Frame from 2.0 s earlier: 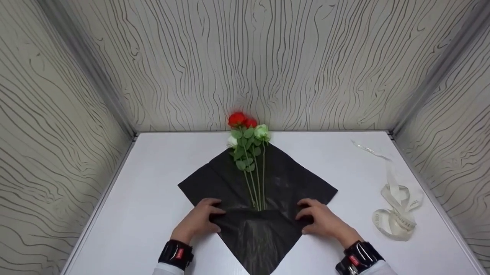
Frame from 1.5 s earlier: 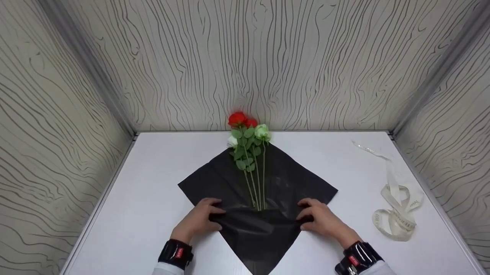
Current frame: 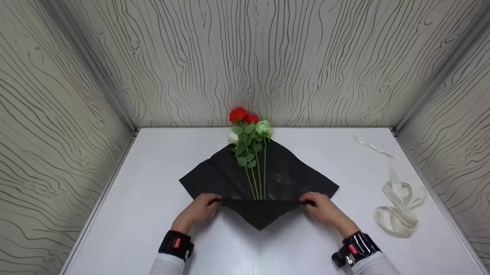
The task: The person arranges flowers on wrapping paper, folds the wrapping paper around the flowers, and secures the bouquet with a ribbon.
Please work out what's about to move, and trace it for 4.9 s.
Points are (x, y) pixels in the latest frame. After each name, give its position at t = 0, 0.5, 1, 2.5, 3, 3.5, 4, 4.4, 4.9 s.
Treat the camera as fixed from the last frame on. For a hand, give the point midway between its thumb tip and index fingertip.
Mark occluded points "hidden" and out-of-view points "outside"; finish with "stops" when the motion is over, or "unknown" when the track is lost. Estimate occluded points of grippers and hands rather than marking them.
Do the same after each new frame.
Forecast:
left hand: (226, 207) (225, 205) (225, 200) (249, 220) (250, 224) stops
right hand: (307, 210) (304, 200) (304, 197) (291, 208) (292, 213) (282, 219) (275, 225) unknown

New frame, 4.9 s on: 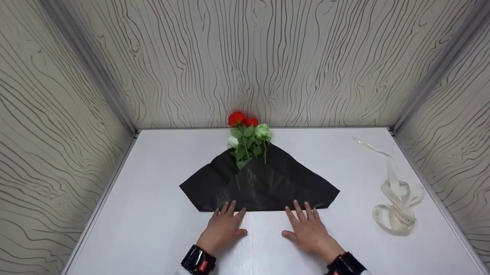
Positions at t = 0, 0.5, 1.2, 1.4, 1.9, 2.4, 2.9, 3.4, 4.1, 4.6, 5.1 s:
right hand: (290, 225) (311, 226) (309, 226) (308, 226) (310, 225) (312, 219) (270, 226) (317, 223) (278, 217) (270, 219) (269, 220)

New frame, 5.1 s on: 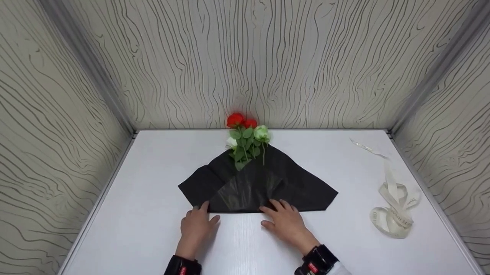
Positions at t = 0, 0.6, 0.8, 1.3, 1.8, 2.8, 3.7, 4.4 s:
black wrapping paper: (258, 186) (258, 185) (258, 185) (258, 184) (258, 185) (268, 182) (273, 183) (275, 183)
left hand: (219, 215) (225, 205) (219, 201) (221, 208) (223, 207) (250, 203) (257, 208) (259, 208)

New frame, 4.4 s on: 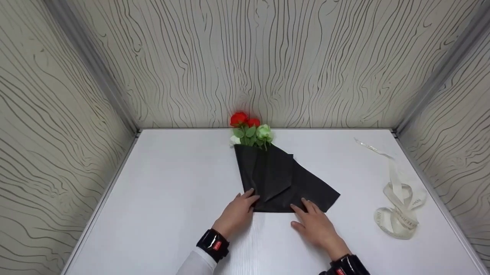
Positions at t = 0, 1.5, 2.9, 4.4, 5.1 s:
black wrapping paper: (277, 183) (276, 190) (279, 194) stops
bunch of red and white roses: (251, 141) (248, 147) (250, 152) stops
left hand: (262, 208) (262, 217) (267, 225) (245, 183) (247, 195)
right hand: (298, 220) (300, 228) (279, 212) (269, 215) unknown

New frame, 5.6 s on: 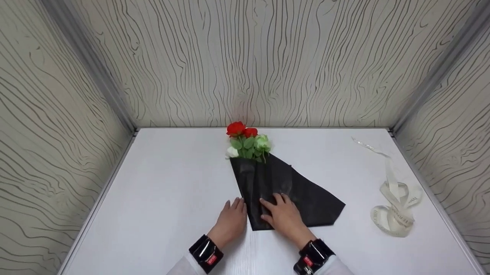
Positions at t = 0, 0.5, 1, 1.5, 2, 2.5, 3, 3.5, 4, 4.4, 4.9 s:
left hand: (249, 216) (255, 237) (252, 212) (244, 186) (244, 178) (243, 181) (246, 192) (254, 212) (261, 237) (265, 250) (265, 236)

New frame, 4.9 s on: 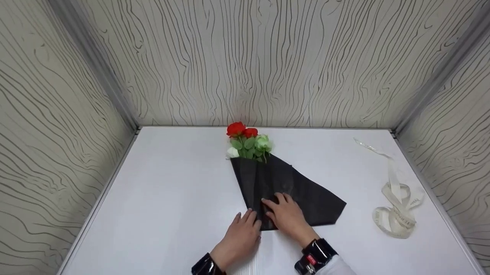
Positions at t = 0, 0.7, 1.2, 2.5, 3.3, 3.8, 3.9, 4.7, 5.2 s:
black wrapping paper: (279, 190) (280, 191) (280, 190) (271, 185) (262, 182) (255, 183) (254, 183) (248, 188) (248, 190)
left hand: (266, 235) (275, 232) (278, 232) (278, 232) (271, 221) (270, 222) (270, 224) (269, 228) (267, 227)
right hand: (271, 212) (294, 217) (310, 234) (289, 224) (275, 217) (277, 215) (276, 216) (278, 222) (276, 227)

